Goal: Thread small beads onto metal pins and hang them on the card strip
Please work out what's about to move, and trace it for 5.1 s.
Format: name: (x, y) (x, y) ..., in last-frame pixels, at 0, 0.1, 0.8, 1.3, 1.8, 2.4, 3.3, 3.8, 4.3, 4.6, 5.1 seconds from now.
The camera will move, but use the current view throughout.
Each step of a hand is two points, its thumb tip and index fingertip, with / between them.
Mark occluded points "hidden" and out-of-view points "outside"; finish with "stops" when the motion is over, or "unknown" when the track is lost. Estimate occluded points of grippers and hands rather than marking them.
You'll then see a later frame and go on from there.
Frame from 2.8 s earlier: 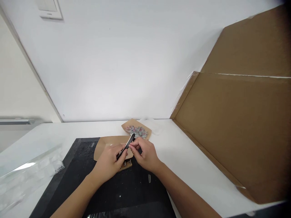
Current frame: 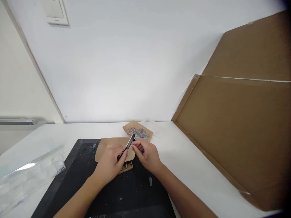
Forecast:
black nail file: (128, 146) (128, 146) (128, 147) (129, 147) (129, 147) (128, 147) (124, 145) (122, 142) (121, 141) stops
left hand: (127, 150)/(127, 157) (127, 150)/(128, 156) (127, 151)/(130, 152) (127, 152)/(129, 153) (127, 152)/(128, 153) (127, 152)/(127, 154) (121, 149)/(124, 142) (118, 148)/(120, 143) (117, 147)/(119, 141) stops
right hand: (133, 146)/(132, 146) (133, 145)/(132, 145) (133, 146)/(133, 147) (132, 147)/(133, 151) (132, 147)/(133, 150) (132, 147)/(133, 151) (132, 147)/(133, 148) (135, 147)/(135, 154) (133, 151)/(133, 159) (131, 153)/(130, 162) (131, 152)/(130, 161)

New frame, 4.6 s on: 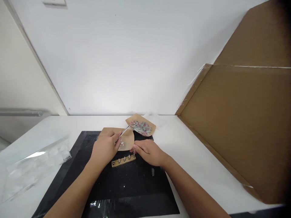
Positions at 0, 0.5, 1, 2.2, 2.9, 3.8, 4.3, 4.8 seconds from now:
right hand: (134, 145)/(133, 153) (135, 143)/(133, 152) (135, 142)/(133, 152) (132, 147)/(130, 155) (129, 152)/(126, 157) (126, 158)/(124, 164) (120, 167)/(113, 168) (125, 160)/(122, 163)

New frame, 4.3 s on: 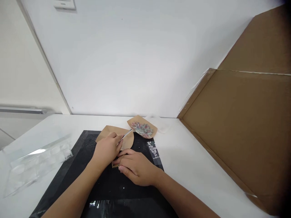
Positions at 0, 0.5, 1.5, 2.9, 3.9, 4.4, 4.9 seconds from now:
right hand: (121, 169)/(113, 169) (126, 161)/(122, 164) (129, 156)/(129, 160) (124, 162)/(119, 164) (128, 155)/(127, 160) (129, 155)/(129, 161) (132, 150)/(136, 156)

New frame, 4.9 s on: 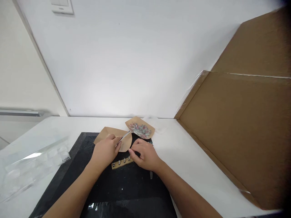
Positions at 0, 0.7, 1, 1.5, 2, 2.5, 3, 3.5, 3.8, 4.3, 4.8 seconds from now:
black nail file: (123, 138) (123, 137) (123, 138) (123, 138) (126, 137) (129, 140) stops
left hand: (120, 142)/(121, 138) (119, 142)/(121, 138) (119, 142)/(121, 139) (119, 142)/(121, 138) (124, 141)/(122, 137) (129, 143)/(130, 146) (131, 142)/(128, 152) stops
right hand: (130, 151)/(135, 157) (132, 148)/(135, 153) (132, 148)/(135, 153) (132, 147)/(134, 151) (134, 140)/(132, 140) (139, 137)/(137, 138) (139, 138)/(137, 139) (137, 136)/(138, 140) (135, 136)/(136, 139) (138, 135)/(138, 139) (135, 137)/(135, 140)

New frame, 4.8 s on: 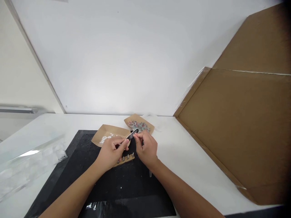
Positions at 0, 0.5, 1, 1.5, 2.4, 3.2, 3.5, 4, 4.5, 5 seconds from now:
left hand: (130, 140)/(127, 151) (130, 140)/(127, 150) (129, 140)/(126, 150) (129, 140)/(127, 151) (130, 140)/(127, 151) (128, 139)/(125, 150) (128, 138)/(125, 149) (125, 136)/(124, 148) stops

